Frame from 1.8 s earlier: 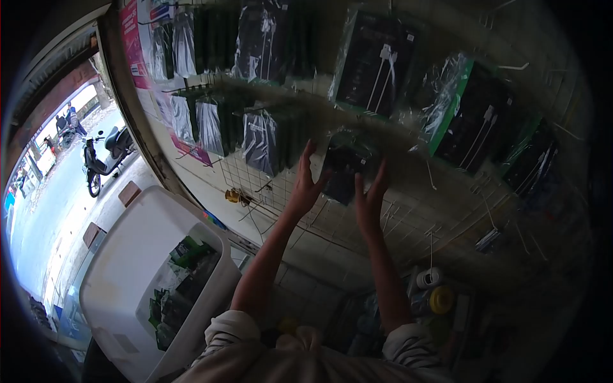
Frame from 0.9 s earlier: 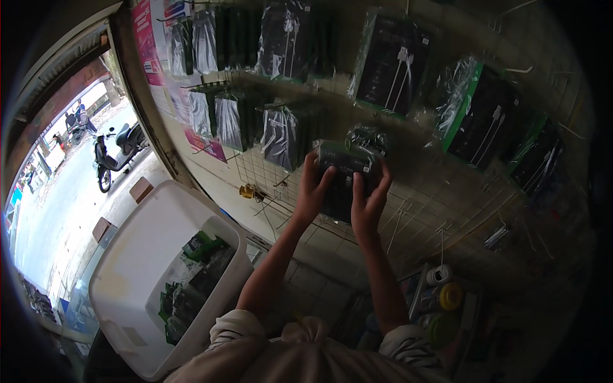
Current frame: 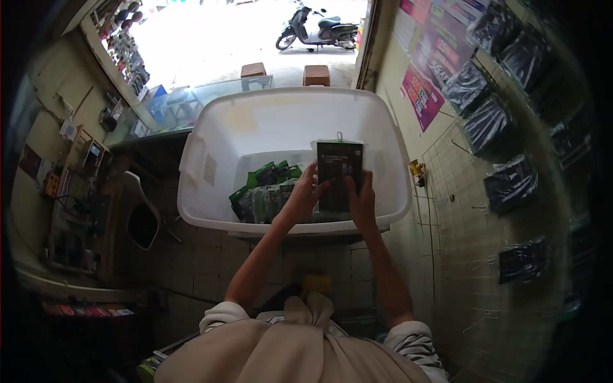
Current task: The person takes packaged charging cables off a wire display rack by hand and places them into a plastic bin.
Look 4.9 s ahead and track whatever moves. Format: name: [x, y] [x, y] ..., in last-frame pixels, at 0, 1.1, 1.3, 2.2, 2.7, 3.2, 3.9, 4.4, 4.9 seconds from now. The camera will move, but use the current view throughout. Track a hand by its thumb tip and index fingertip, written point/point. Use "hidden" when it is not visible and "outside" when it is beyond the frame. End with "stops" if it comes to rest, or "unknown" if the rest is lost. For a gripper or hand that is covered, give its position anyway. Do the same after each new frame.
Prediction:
black and green cable packs in plastic wrap: [521, 262] [521, 262] [521, 262] [516, 268] [512, 273] [509, 276] [392, 212] [295, 194] [305, 206]
left hand: [328, 184]/[320, 160] [372, 213]/[373, 193] [451, 252]/[461, 236] [526, 260]/[534, 239] [534, 260]/[532, 249] [532, 263]/[529, 250] [396, 203]/[384, 183] [283, 196]/[268, 167] [296, 220]/[289, 191]
right hand: [347, 177]/[357, 171] [389, 223]/[394, 212] [478, 279]/[489, 272] [526, 277]/[535, 285] [533, 280]/[539, 281] [529, 285]/[536, 286] [408, 209]/[415, 205] [299, 185]/[308, 183] [311, 203]/[322, 194]

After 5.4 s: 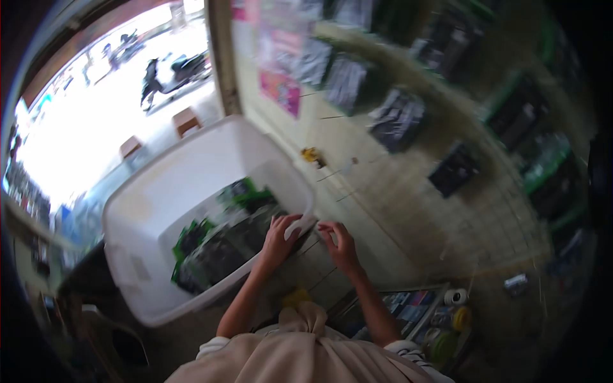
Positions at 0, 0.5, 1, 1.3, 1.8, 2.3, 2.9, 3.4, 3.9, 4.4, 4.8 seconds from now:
black and green cable packs in plastic wrap: [453, 169] [453, 169] [450, 173] [444, 181] [441, 187] [406, 192] [233, 220] [206, 263] hidden hidden hidden
left hand: [299, 230]/[300, 217] [438, 195]/[443, 179] [454, 165]/[453, 142] [455, 162]/[452, 146] [462, 161]/[455, 150] [424, 163]/[416, 154] [228, 232]/[217, 223] [200, 271]/[179, 266] [198, 253]/[192, 246] [366, 211]/[370, 203] [444, 173]/[444, 153]
right hand: [324, 231]/[323, 223] [471, 210]/[475, 201] [463, 183]/[482, 179] [470, 177]/[483, 176] [478, 177]/[483, 177] [429, 202]/[442, 190] [235, 218]/[244, 208] [203, 263]/[208, 252] [203, 252]/[202, 247] [402, 214]/[401, 207] [468, 182]/[484, 180]

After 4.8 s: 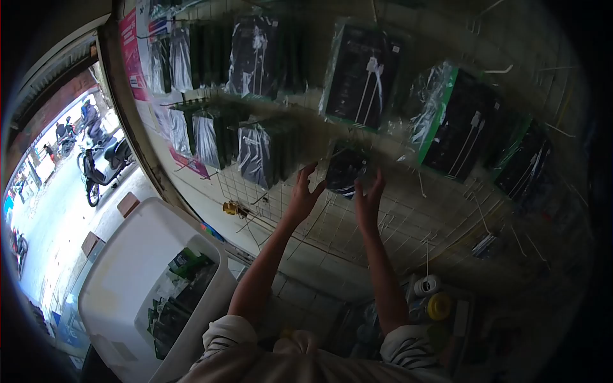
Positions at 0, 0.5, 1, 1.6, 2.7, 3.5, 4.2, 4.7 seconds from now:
black and green cable packs in plastic wrap: [346, 169] [344, 181] [329, 194] [315, 200] [140, 328] [174, 351] hidden hidden
left hand: [324, 184]/[315, 164] [334, 170]/[324, 155] [317, 163]/[310, 156] [295, 171]/[297, 166] [137, 337]/[116, 336] [167, 357]/[151, 354] [171, 290]/[165, 279] [227, 183]/[216, 167]
right hand: [356, 180]/[380, 168] [357, 170]/[370, 165] [345, 170]/[355, 166] [323, 180]/[337, 170] [137, 326]/[124, 305] [174, 352]/[168, 342] [176, 290]/[173, 286] [270, 185]/[273, 164]

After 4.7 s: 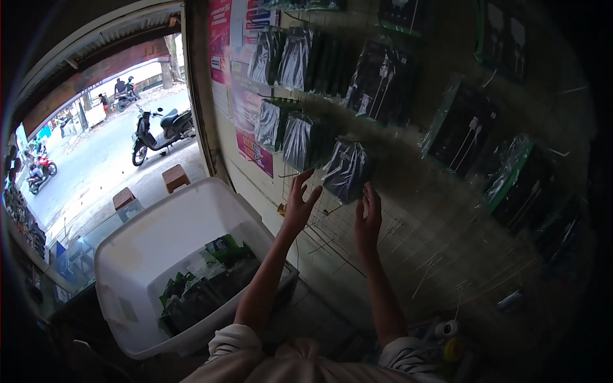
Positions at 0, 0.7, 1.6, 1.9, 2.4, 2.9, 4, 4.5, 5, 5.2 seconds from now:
black and green cable packs in plastic wrap: [344, 170] [344, 177] [274, 213] [222, 255] [222, 283] hidden hidden hidden hidden hidden
black and green cable packs in plastic wrap: hidden hidden [354, 168] [354, 168] [354, 168] [354, 168] [343, 174] [317, 177] [238, 218] [227, 236]
left hand: [321, 188]/[313, 171] [336, 178]/[324, 165] [261, 212]/[244, 197] [218, 264]/[195, 244] [220, 291]/[198, 279] [271, 205]/[262, 180] [329, 169]/[326, 162] [299, 178]/[297, 165] [223, 226]/[211, 217] [215, 236]/[203, 233]
right hand: [361, 202]/[368, 184] [347, 184]/[365, 178] [281, 210]/[288, 202] [224, 246]/[230, 237] [223, 279]/[225, 265] [295, 204]/[294, 191] [349, 173]/[365, 166] [321, 183]/[341, 172] [240, 220]/[255, 202] [227, 229]/[235, 216]

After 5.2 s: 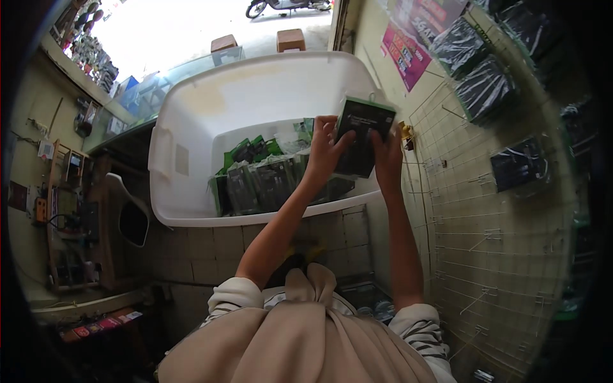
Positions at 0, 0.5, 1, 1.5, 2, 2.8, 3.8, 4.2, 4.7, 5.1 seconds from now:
black and green cable packs in plastic wrap: [362, 137] [342, 171] hidden hidden hidden hidden hidden hidden hidden hidden
black and green cable packs in plastic wrap: [519, 167] [519, 167] [519, 167] [519, 167] [509, 164] [489, 150] [352, 172] hidden hidden hidden
left hand: [352, 132]/[336, 118] [335, 174]/[328, 151] [443, 128]/[446, 109] [515, 156]/[524, 132] [515, 152]/[514, 131] [490, 129]/[484, 96] [357, 156]/[348, 138] [495, 130]/[499, 114] [510, 160]/[515, 139] [515, 153]/[514, 148]
right hand: [374, 132]/[386, 121] [352, 165]/[360, 162] [461, 154]/[464, 138] [516, 179]/[536, 194] [518, 177]/[537, 184] [500, 159]/[527, 159] [371, 158]/[374, 149] [522, 177]/[534, 169] [510, 182]/[530, 193] [520, 177]/[525, 184]

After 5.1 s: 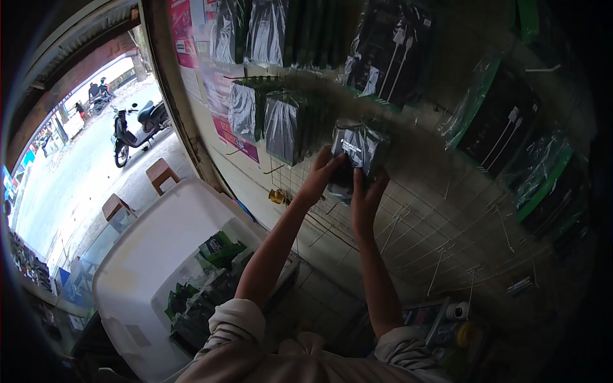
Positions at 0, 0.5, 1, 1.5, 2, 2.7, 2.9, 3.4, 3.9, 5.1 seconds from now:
black and green cable packs in plastic wrap: [354, 161] [322, 177] [228, 234] [246, 273] hidden hidden hidden hidden hidden hidden
black and green cable packs in plastic wrap: hidden [374, 146] [374, 146] [374, 146] [374, 146] [365, 162] [356, 164] [331, 170] [305, 196] hidden
left hand: [340, 156]/[342, 150] [306, 173]/[301, 158] [220, 238]/[203, 230] [235, 269]/[219, 260] [305, 176]/[299, 160] [356, 157]/[349, 139] [348, 155]/[341, 142] [318, 165]/[307, 143] [284, 203]/[273, 177] [214, 211]/[203, 192]
right hand: [359, 171]/[374, 166] [330, 186]/[344, 176] [230, 232]/[239, 209] [247, 258]/[247, 245] [355, 189]/[354, 176] [370, 165]/[386, 156] [363, 164]/[374, 160] [339, 173]/[354, 164] [305, 210]/[324, 193] [252, 211]/[251, 195]

